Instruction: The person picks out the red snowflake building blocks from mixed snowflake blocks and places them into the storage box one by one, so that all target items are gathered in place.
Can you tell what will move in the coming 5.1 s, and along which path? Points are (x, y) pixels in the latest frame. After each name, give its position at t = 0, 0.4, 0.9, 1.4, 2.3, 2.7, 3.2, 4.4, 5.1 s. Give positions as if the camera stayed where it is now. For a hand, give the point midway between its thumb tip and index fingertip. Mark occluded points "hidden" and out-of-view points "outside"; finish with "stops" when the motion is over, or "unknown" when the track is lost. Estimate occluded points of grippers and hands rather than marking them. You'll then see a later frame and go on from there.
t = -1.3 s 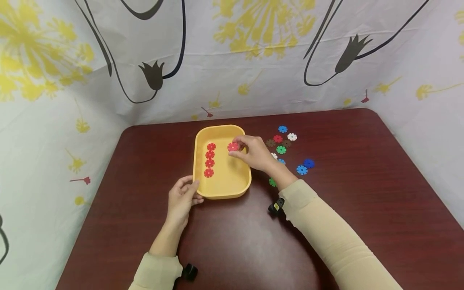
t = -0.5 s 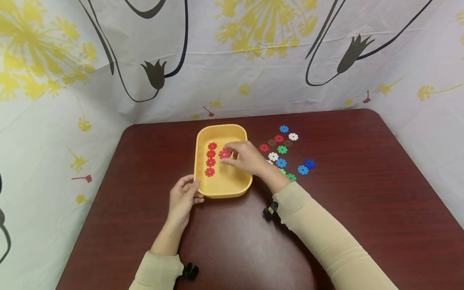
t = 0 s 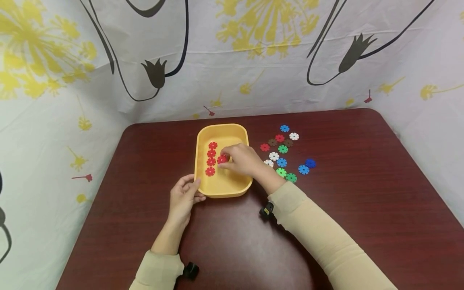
red snowflake block: (223, 160) (219, 164) (211, 172) (210, 180) stops
right hand: (224, 162) (221, 167) (214, 176) (212, 183) (232, 144) (241, 140) (259, 133) (266, 146) (267, 147)

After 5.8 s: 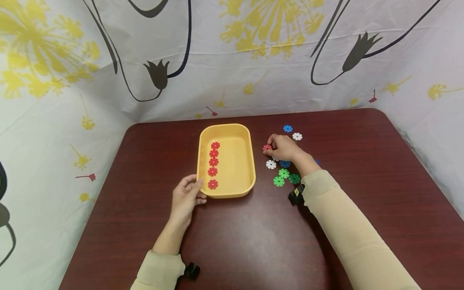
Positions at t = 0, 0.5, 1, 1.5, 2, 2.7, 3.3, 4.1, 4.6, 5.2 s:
red snowflake block: (268, 148) (267, 149) (267, 151) (266, 139) (260, 133) (246, 132) (237, 129) (224, 134) (220, 135) (225, 142)
right hand: (271, 149) (269, 149) (268, 151) (267, 140) (261, 134) (247, 134) (238, 131) (223, 135) (220, 136) (226, 144)

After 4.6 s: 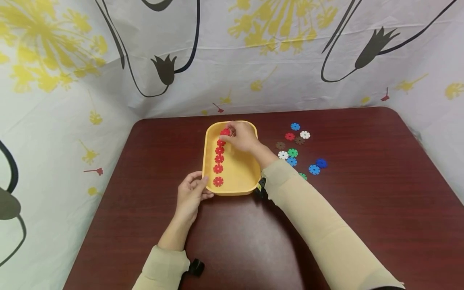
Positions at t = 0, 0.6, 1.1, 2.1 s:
red snowflake block: (226, 133) (231, 140) stops
right hand: (227, 133) (232, 141) (235, 141) unknown

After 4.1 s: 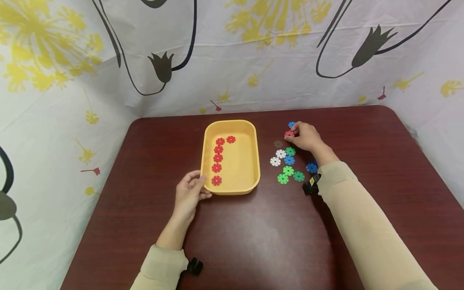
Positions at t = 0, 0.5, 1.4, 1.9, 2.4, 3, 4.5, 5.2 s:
red snowflake block: (289, 135) (290, 135) (289, 129) (281, 123) (268, 123) (255, 124) (224, 134) hidden
right hand: (293, 134) (293, 136) (293, 130) (284, 124) (271, 124) (257, 126) (226, 136) unknown

